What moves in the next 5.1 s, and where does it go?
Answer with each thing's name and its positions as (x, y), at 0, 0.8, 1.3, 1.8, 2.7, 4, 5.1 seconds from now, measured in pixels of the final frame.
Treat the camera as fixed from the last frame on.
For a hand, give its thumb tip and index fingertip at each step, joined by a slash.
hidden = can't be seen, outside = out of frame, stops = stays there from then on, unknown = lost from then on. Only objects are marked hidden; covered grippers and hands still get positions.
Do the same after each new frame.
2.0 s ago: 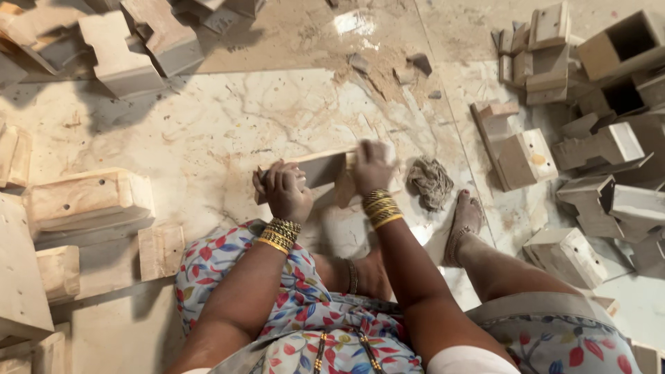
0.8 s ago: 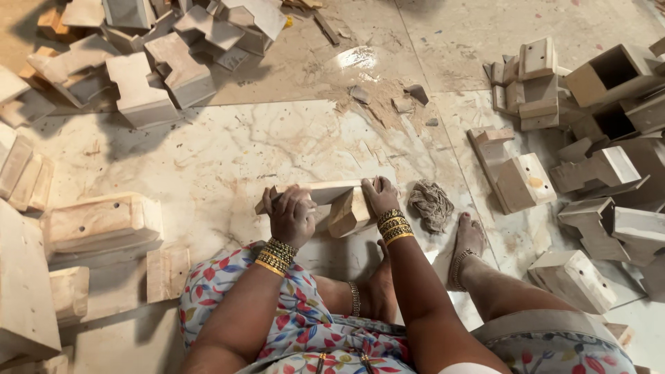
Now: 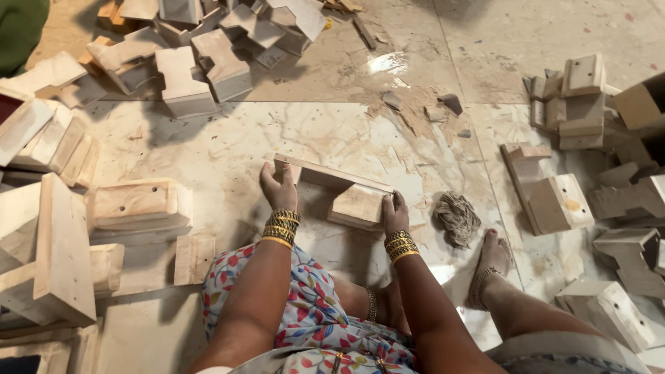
wooden stand with flat base and two blocks: (337, 187) (336, 173) (334, 181) (335, 188) (343, 204) (355, 209) (365, 204)
small piece of sandpaper: hidden (393, 212) (398, 223) (380, 191) hidden hidden hidden
left hand: (286, 159)/(264, 157) (283, 166)/(286, 155) (276, 165)/(282, 153) (287, 167)/(301, 165) (294, 177)/(312, 171) (310, 185)/(325, 190) (334, 203)/(337, 196)
right hand: (385, 192)/(394, 186) (398, 199)/(392, 183) (401, 209)/(391, 191) (382, 185)/(392, 174) (383, 179)/(394, 168) (397, 183)/(409, 171) (336, 189)/(334, 178)

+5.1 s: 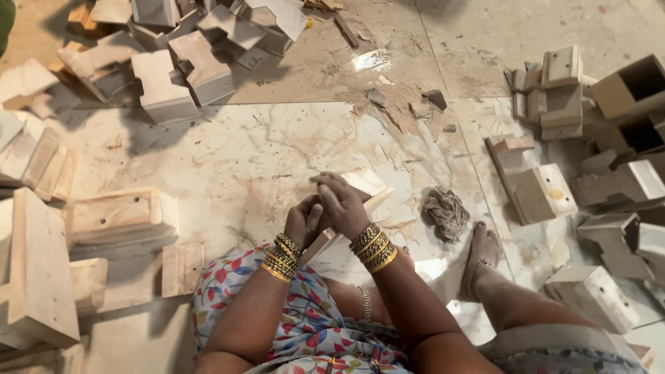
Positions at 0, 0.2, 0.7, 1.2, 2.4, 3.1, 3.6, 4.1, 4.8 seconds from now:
wooden stand with flat base and two blocks: (353, 203) (341, 205) (341, 196) (342, 193) (352, 200) (346, 197) (337, 201) (331, 203) (343, 190)
small piece of sandpaper: hidden (363, 174) hidden hidden hidden hidden hidden hidden (321, 211)
left hand: (322, 204)/(325, 196) (322, 201)/(326, 200) (321, 195)/(326, 196) (311, 193)/(322, 206) (316, 207)/(317, 218) (302, 199)/(315, 214) (309, 198)/(316, 209) (310, 193)/(321, 207) (309, 181)/(322, 202)
right hand: (324, 190)/(321, 178) (349, 176)/(365, 157) (334, 199)/(328, 191) (321, 199)/(320, 192) (326, 196)/(339, 181) (311, 208)/(320, 192) (332, 196)/(341, 181) (337, 184)/(343, 173) (307, 240)/(319, 188)

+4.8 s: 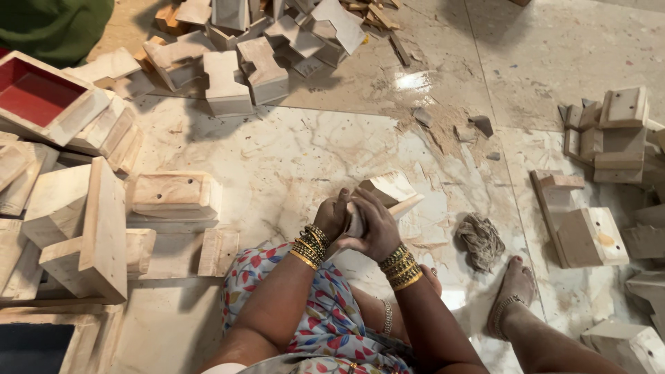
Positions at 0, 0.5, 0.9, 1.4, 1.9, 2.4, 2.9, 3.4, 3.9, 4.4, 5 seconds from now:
wooden stand with flat base and two blocks: (378, 203) (376, 204) (400, 201) (397, 195) (376, 203) (385, 208) (384, 216) (373, 206) (361, 204) (353, 203) (372, 198)
small piece of sandpaper: (355, 220) (409, 205) (448, 194) (444, 176) (391, 194) (403, 181) (401, 181) (381, 189) (370, 181) (360, 180) (383, 164)
left hand: (346, 190)/(355, 212) (344, 187)/(359, 201) (369, 229)/(371, 179) (393, 221)/(391, 210) (398, 229)/(389, 213) (400, 235)/(389, 230) (395, 239)/(388, 229) (395, 235)/(388, 222) (392, 229)/(390, 213) (384, 224)/(375, 214) (380, 226)/(373, 205)
right hand: (338, 247)/(356, 197) (386, 210)/(414, 187) (439, 194)/(455, 180) (428, 172)/(451, 163) (371, 199)/(392, 174) (380, 185)/(402, 175) (380, 184)/(400, 179) (373, 191)/(387, 184) (370, 184)/(382, 176) (354, 179)/(376, 175) (368, 167)/(387, 167)

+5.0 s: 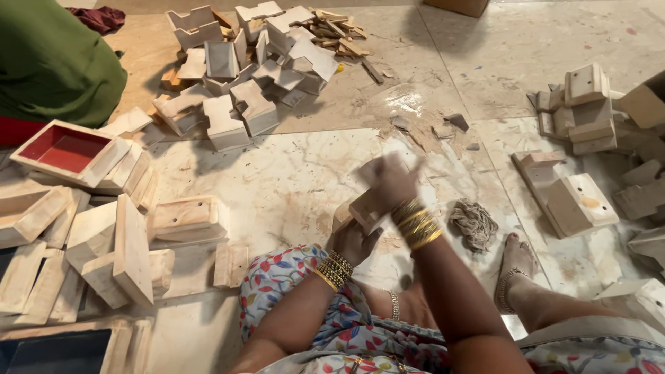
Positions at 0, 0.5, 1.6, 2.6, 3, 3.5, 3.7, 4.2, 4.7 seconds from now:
wooden stand with flat base and two blocks: (367, 206) (356, 211) (374, 214) (364, 212) (354, 220) (362, 221) (354, 223) stops
small piece of sandpaper: (369, 171) (351, 187) (399, 159) (366, 178) (344, 194) (358, 187) (350, 190) (341, 204) (358, 192)
left hand: (379, 230)/(370, 212) (380, 230)/(374, 213) (383, 238)/(374, 226) (379, 233)/(371, 220) (374, 234)/(371, 221) (381, 235)/(378, 220) (380, 234)/(376, 218) (379, 232)/(371, 210) (382, 232)/(377, 211)
right hand: (355, 175)/(374, 174) (343, 188)/(362, 187) (377, 168)/(391, 169) (354, 197)/(378, 181) (332, 197)/(353, 186) (345, 191)/(366, 184) (339, 202)/(360, 188) (329, 205)/(350, 187) (348, 191)/(367, 183)

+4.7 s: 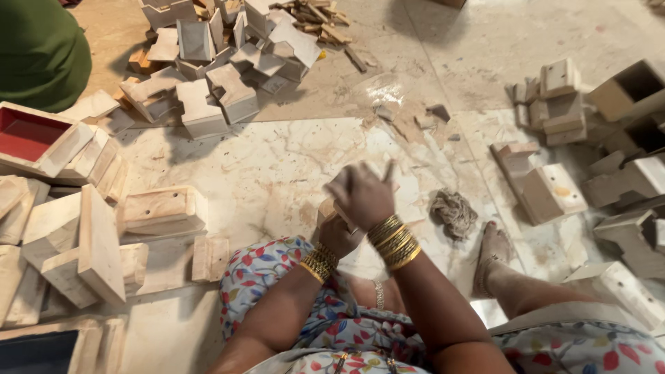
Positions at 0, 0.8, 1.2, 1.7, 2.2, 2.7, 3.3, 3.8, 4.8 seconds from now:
wooden stand with flat base and two blocks: (339, 211) (346, 207) (347, 208) (348, 209) (359, 198) (363, 197) (363, 195) (354, 202) hidden
small piece of sandpaper: (341, 182) (348, 173) (328, 187) (345, 176) (378, 154) (393, 150) (389, 150) (364, 162) (330, 188)
left hand: (364, 222)/(359, 201) (368, 223)/(362, 209) (363, 222)/(357, 199) (366, 222)/(363, 205) (370, 224)/(361, 217) (371, 223)/(361, 219) (370, 224)/(359, 221) (367, 225)/(360, 217) (363, 220)/(361, 200)
right hand: (331, 181)/(350, 173) (335, 181)/(359, 174) (316, 191)/(338, 175) (332, 181)/(352, 168) (360, 153)/(379, 160) (375, 145)/(388, 157) (371, 147)/(387, 155) (352, 163)/(368, 163) (320, 193)/(339, 174)

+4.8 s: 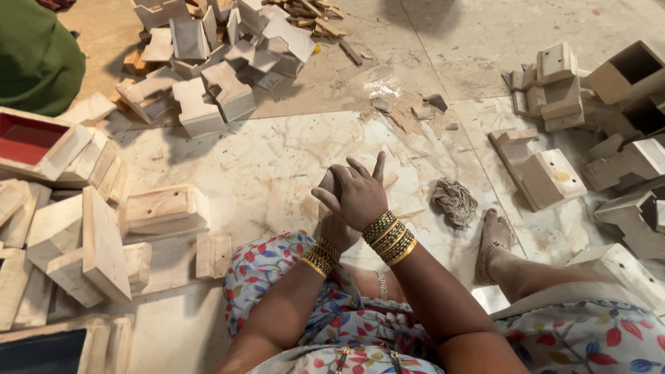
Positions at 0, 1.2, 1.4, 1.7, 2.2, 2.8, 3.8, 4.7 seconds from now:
wooden stand with flat base and two blocks: hidden hidden (341, 204) (357, 193) (360, 188) (362, 188) (343, 201) (362, 190)
small piece of sandpaper: (328, 182) (325, 188) (336, 168) (369, 147) (383, 140) (381, 142) (336, 170) (384, 139)
left hand: (363, 213)/(360, 194) (365, 207)/(358, 184) (367, 212)/(361, 194) (369, 216)/(360, 205) (371, 215)/(361, 208) (371, 215)/(362, 206) (362, 213)/(360, 197) (372, 217)/(361, 208)
right hand: (318, 188)/(337, 168) (315, 191)/(335, 169) (328, 175)/(347, 161) (354, 150)/(371, 154) (366, 139)/(382, 141) (362, 140)/(382, 141) (319, 181)/(338, 161) (366, 136)/(385, 141)

